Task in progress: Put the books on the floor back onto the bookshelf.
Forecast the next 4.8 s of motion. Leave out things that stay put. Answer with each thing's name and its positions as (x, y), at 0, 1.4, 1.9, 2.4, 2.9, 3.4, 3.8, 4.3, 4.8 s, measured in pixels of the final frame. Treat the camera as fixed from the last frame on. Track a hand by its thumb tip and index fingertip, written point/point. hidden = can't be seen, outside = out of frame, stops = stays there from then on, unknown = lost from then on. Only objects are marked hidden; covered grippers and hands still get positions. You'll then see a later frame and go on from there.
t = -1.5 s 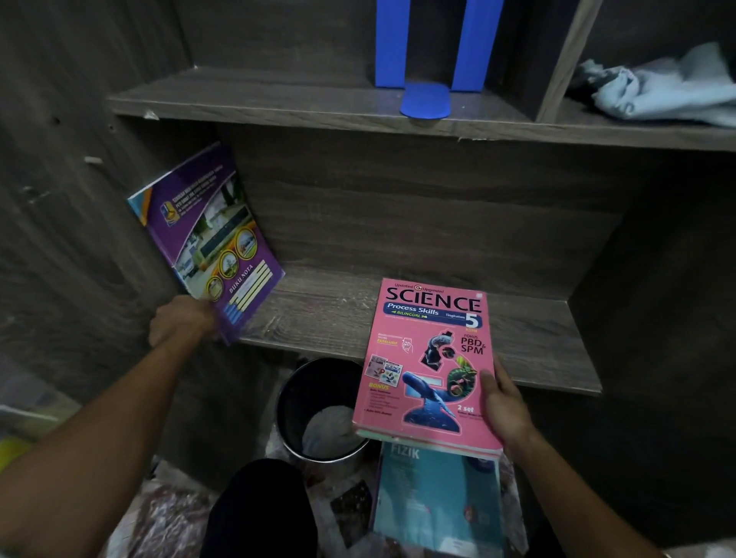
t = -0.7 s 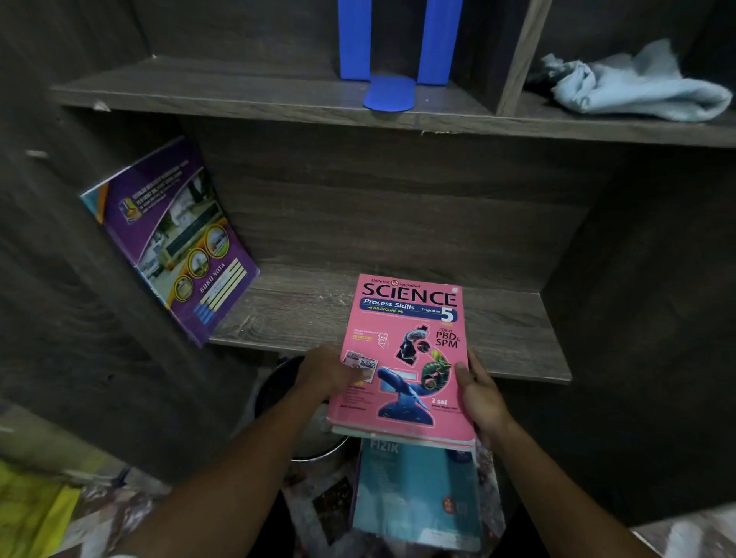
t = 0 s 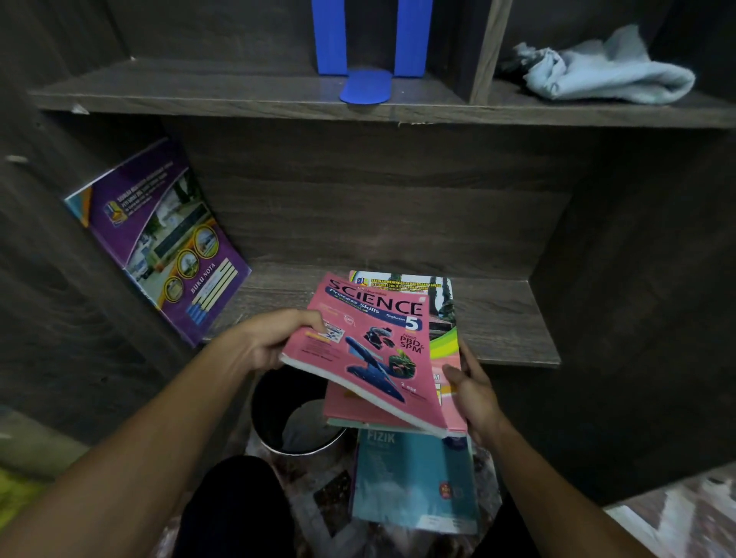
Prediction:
pink Science workbook: (370, 349) (163, 242) stops
pink and yellow notebook with photo cover: (435, 328) (397, 349) (395, 350) (395, 349) (392, 339) (327, 315) (192, 254) (175, 239) (175, 240)
green OMG Bahasa Melayu workbook: hidden hidden hidden (393, 426) (387, 416) (414, 350) (393, 346) stops
left hand: (325, 335)/(331, 338) (176, 299)/(166, 324) (237, 330)/(230, 346) (356, 371)/(357, 373) (355, 333)/(365, 340) (298, 332)/(304, 309) (203, 310)/(183, 276) (199, 299)/(172, 293) (211, 305)/(180, 314)
right hand: (444, 370)/(455, 338) (442, 372)/(439, 341) (444, 373)/(445, 343) (445, 365)/(451, 340) (447, 382)/(442, 364) (446, 363)/(450, 339) (442, 362)/(447, 339) stops

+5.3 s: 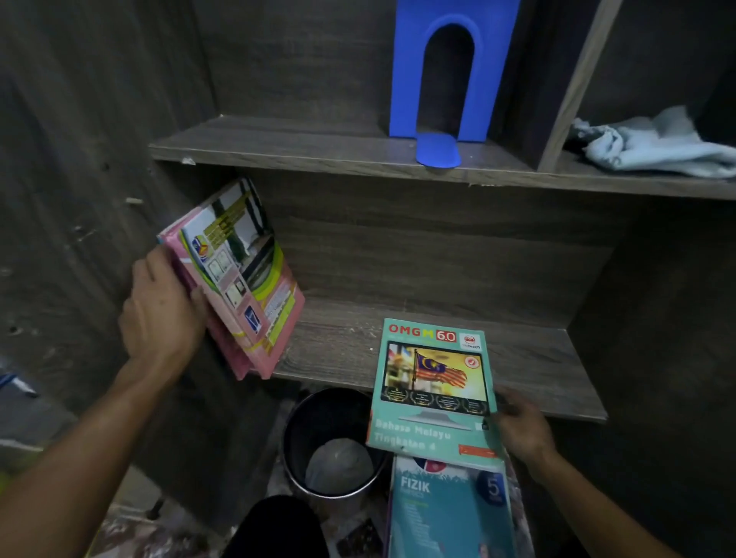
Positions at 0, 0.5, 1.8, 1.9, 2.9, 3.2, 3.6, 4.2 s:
pink Science workbook: (224, 339) (210, 337) (200, 293) (201, 299) (12, 429) (5, 454) (195, 358) (229, 270)
pink and yellow notebook with photo cover: (241, 276) (214, 272) (230, 281) (231, 281) (216, 283) (161, 209) stops
left hand: (199, 293)/(172, 261) (177, 260)/(170, 240) (195, 251)/(174, 226) (197, 249)/(178, 220) (17, 320)/(1, 330) outside (176, 274)/(169, 285) (214, 266)/(186, 266)
right hand: (487, 414)/(486, 391) (237, 288)/(236, 247) (216, 265)/(219, 224) (216, 266)/(220, 226) (201, 315)/(205, 262) (114, 476)/(144, 376) (216, 431)/(243, 358) (248, 346)/(260, 319)

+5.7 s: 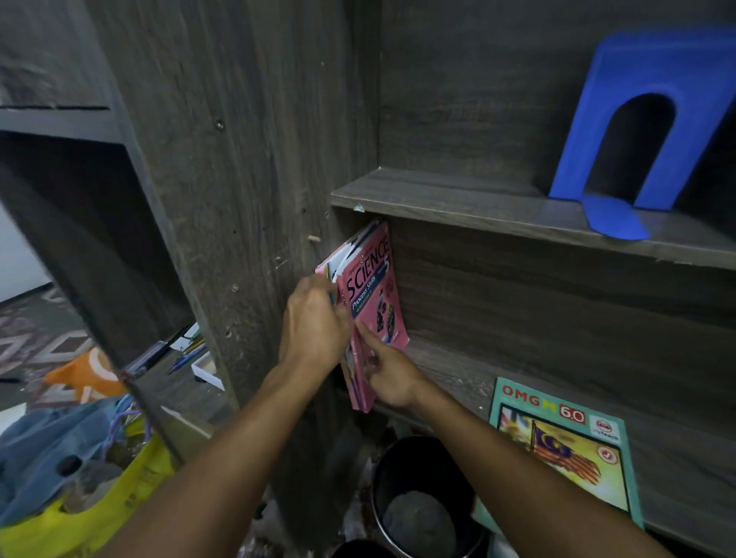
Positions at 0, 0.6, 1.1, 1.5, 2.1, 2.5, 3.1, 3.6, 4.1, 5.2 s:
purple notebook: hidden (328, 347) (364, 349) (397, 304) (373, 308) (374, 302) (373, 299) (374, 303) stops
pink Science workbook: (375, 301) (336, 300) (336, 300) (336, 300) (336, 300) (336, 300) (336, 300) (336, 300) (336, 300) hidden
green OMG Bahasa Melayu workbook: (563, 454) (563, 454) (563, 454) (563, 454) (563, 454) (563, 454) (563, 454) (563, 454) (563, 454) (557, 473)
left hand: (338, 302)/(334, 294) (298, 321)/(310, 321) (344, 324)/(350, 322) (373, 306)/(381, 299) (347, 288)/(334, 268) (344, 309)/(332, 298) (356, 327)/(335, 300) (376, 366)/(367, 344) (482, 462)/(478, 442) (505, 480)/(493, 449)
right hand: (369, 371)/(358, 322) (301, 436)/(334, 371) (344, 483)/(363, 407) (372, 386)/(391, 341) (353, 391)/(381, 351) (352, 388)/(380, 343) (361, 377)/(364, 345) (398, 404)/(393, 373) (545, 487)/(535, 456) (619, 526)/(630, 515)

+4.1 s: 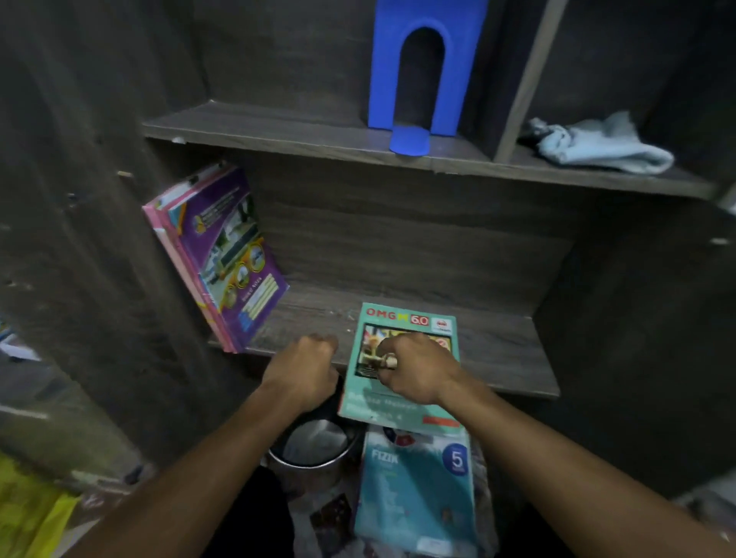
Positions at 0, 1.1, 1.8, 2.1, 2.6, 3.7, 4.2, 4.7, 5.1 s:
green OMG Bahasa Melayu workbook: (405, 366) (403, 369) (406, 373) (404, 361) (371, 311) (265, 268) stops
left hand: (332, 364)/(331, 350) (366, 380)/(357, 359) (373, 370)/(377, 362) (376, 331)/(379, 331) (357, 281)/(361, 271) (205, 261)/(198, 266) (200, 261)/(181, 243) (199, 269)/(182, 226) (209, 304)/(200, 271)
right hand: (379, 369)/(376, 350) (445, 389)/(453, 380) (460, 379)/(462, 364) (460, 365)/(465, 346) (378, 324)/(406, 292) (227, 337)/(236, 291) (229, 331)/(237, 280) (220, 332)/(231, 305) (239, 332)/(242, 304)

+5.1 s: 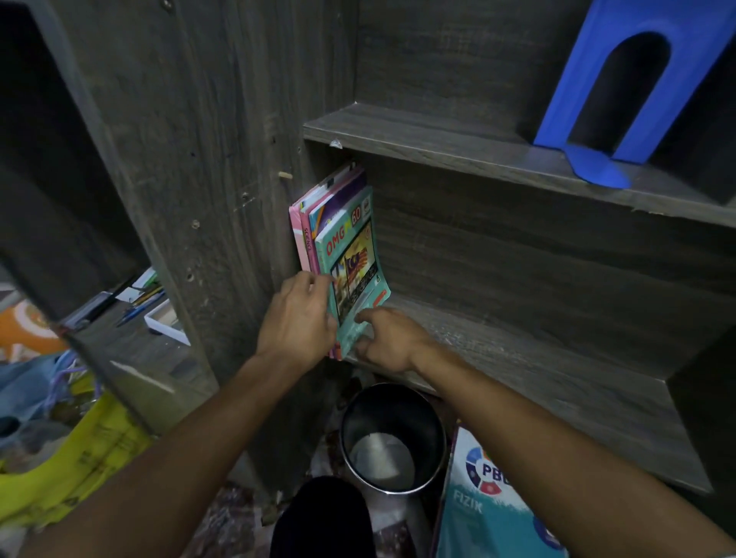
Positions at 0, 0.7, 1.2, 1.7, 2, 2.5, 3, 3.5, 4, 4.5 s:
green OMG Bahasa Melayu workbook: (353, 270) (350, 285) stops
stack of books with teal PBD Plus Fizik on top: (489, 506) (489, 506) (489, 506) (489, 506) (489, 506) (499, 530) (506, 532) stops
left hand: (331, 314)/(327, 278) (448, 492)/(448, 448) (506, 541)/(515, 492) (482, 537)/(476, 490) (475, 535)/(471, 488) (473, 515)/(452, 467) (473, 516)/(457, 470) (477, 510)/(468, 483) (476, 496)/(468, 467) (485, 503)/(471, 461)
right hand: (353, 345)/(355, 314) (510, 497)/(507, 448) outside/(555, 532) (531, 552)/(549, 516) (524, 534)/(551, 507) (517, 528)/(558, 512) (528, 531)/(557, 525) (543, 538)/(559, 527) (538, 533)/(543, 533) (548, 529)/(539, 530)

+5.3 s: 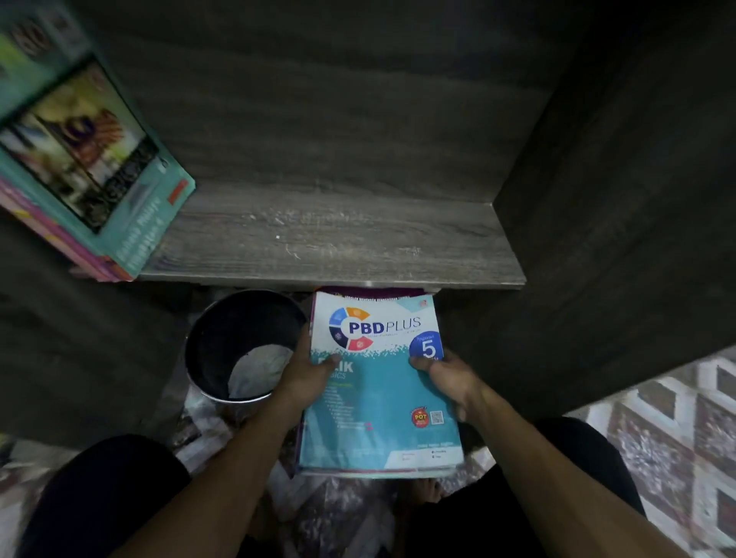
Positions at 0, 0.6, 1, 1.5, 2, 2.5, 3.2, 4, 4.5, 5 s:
stack of books with teal PBD Plus Fizik on top: (379, 382) (391, 389) (388, 395) (381, 397) (379, 397) (380, 397) (376, 398) (386, 401) (379, 389) (378, 394)
left hand: (339, 356)/(327, 323) (348, 372)/(340, 344) (348, 371)/(337, 346) (350, 378)/(341, 353) (347, 380)/(341, 361) (347, 380)/(341, 363) (343, 376)/(341, 368) (359, 429)/(354, 393) (349, 398)/(354, 399) (348, 399)/(346, 388)
right hand: (410, 361)/(407, 358) (416, 370)/(413, 363) (408, 380)/(407, 379) (404, 388)/(404, 386) (411, 385)/(406, 384) (410, 387)/(409, 375) (407, 392)/(405, 402) (409, 414)/(417, 425) (415, 400)/(410, 410) (422, 395)/(412, 396)

